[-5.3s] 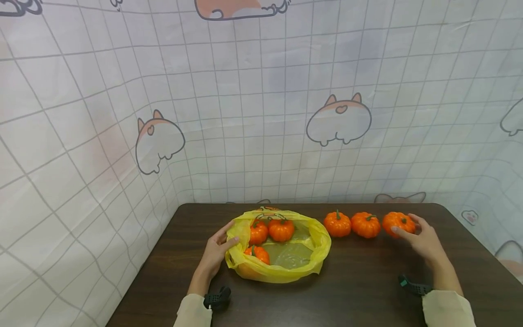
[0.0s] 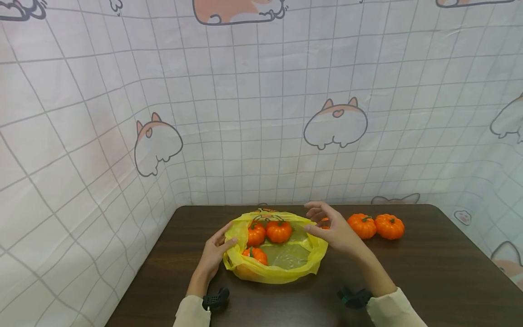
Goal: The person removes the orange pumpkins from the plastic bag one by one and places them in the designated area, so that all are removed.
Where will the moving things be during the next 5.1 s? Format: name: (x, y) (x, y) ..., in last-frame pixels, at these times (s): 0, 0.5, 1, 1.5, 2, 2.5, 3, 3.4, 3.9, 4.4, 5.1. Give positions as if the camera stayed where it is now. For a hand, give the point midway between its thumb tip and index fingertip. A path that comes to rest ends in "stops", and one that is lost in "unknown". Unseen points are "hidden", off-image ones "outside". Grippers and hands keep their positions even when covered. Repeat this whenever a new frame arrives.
small orange pumpkin: (253, 260) (253, 260) (253, 260) (253, 260) (253, 260) (256, 258) (260, 251) (264, 246) (267, 239) (273, 233) (284, 228)
right hand: (302, 215) (277, 233) (264, 241) (258, 241) (257, 249) (257, 249) (260, 242) (264, 236) (269, 230) (275, 225) (286, 220)

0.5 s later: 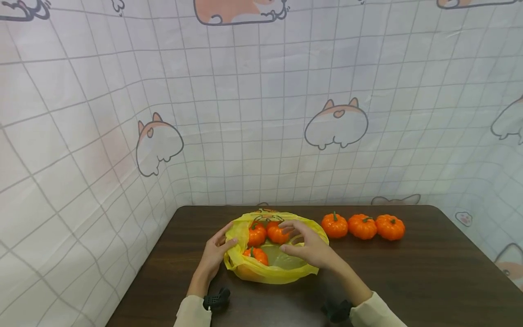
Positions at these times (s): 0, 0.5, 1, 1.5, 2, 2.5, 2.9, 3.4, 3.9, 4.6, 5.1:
small orange pumpkin: (254, 260) (254, 260) (254, 260) (254, 260) (257, 258) (261, 251) (265, 246) (268, 239) (274, 233) (284, 228) (305, 230)
right hand: (278, 233) (264, 241) (258, 241) (257, 249) (258, 249) (261, 242) (265, 236) (269, 230) (275, 225) (287, 220) (306, 222)

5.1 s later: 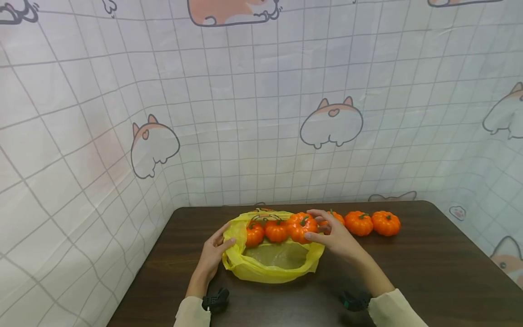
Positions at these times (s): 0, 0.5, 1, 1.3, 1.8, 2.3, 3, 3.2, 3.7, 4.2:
small orange pumpkin: (302, 228) (320, 230) (331, 231) (338, 231) (345, 232) (349, 238) (352, 242) stops
right hand: (303, 220) (322, 223) (333, 223) (340, 222) (345, 223) (348, 227) (352, 233) stops

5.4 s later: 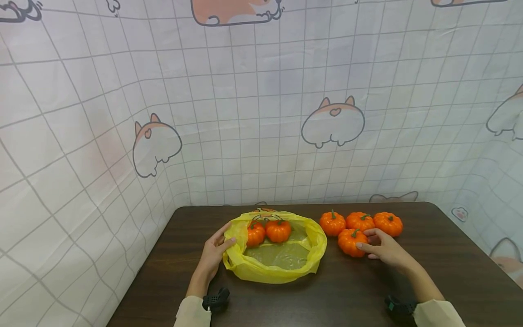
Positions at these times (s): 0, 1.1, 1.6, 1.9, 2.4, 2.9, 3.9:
right hand: (356, 236) (312, 240) (284, 237) (281, 231) (279, 228) (279, 232) (279, 234)

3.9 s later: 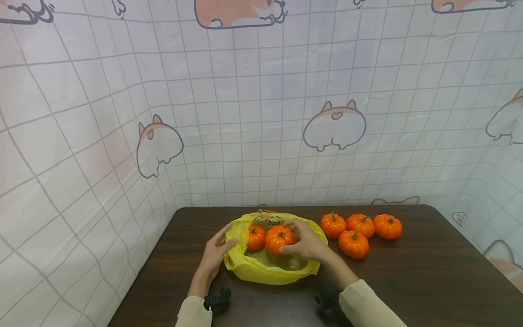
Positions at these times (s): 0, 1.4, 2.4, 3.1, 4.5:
small orange pumpkin: (279, 240) (302, 242) (323, 241) (344, 232) (378, 229)
right hand: (280, 235) (303, 237) (324, 236) (345, 225) (377, 223)

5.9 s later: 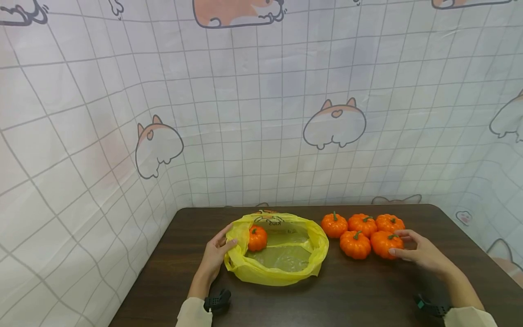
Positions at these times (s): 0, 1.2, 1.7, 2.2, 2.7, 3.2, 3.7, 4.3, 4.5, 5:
right hand: (386, 238) (386, 239) (386, 239) (386, 239) (387, 239) (389, 230) (377, 223) (332, 234) (316, 241) (285, 241)

